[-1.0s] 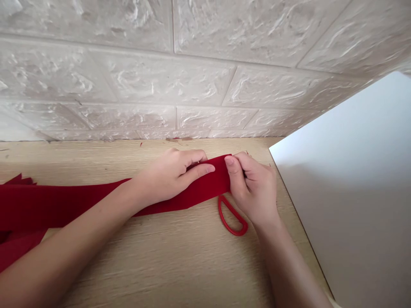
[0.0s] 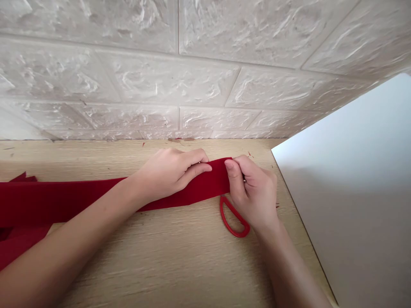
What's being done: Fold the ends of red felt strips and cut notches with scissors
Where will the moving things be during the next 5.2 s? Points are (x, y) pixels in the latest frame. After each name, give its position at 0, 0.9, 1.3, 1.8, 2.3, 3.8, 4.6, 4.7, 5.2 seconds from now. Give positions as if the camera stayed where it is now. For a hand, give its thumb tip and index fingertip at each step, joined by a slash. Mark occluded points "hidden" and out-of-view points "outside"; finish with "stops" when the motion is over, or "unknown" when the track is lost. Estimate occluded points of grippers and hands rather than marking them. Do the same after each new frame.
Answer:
long red felt strip: (161, 203) (161, 206) (160, 203) (152, 197) (127, 188) (146, 191) stops
red-handled scissors: (228, 204) (228, 204) (231, 200) (239, 201) (233, 209) (209, 198) (213, 199) (213, 199) (211, 195)
left hand: (207, 166)/(200, 172) (208, 169)/(204, 175) (203, 160)/(201, 167) (196, 145)/(191, 155) (173, 118)/(171, 133) (187, 136)/(181, 150) (191, 140)/(184, 153) stops
right hand: (227, 161)/(235, 182) (229, 157)/(236, 180) (233, 203)/(234, 187) (238, 213)/(240, 197) (240, 228)/(214, 176) (196, 193)/(192, 181) (202, 192)/(195, 183) (201, 191)/(195, 183) (196, 193)/(195, 183)

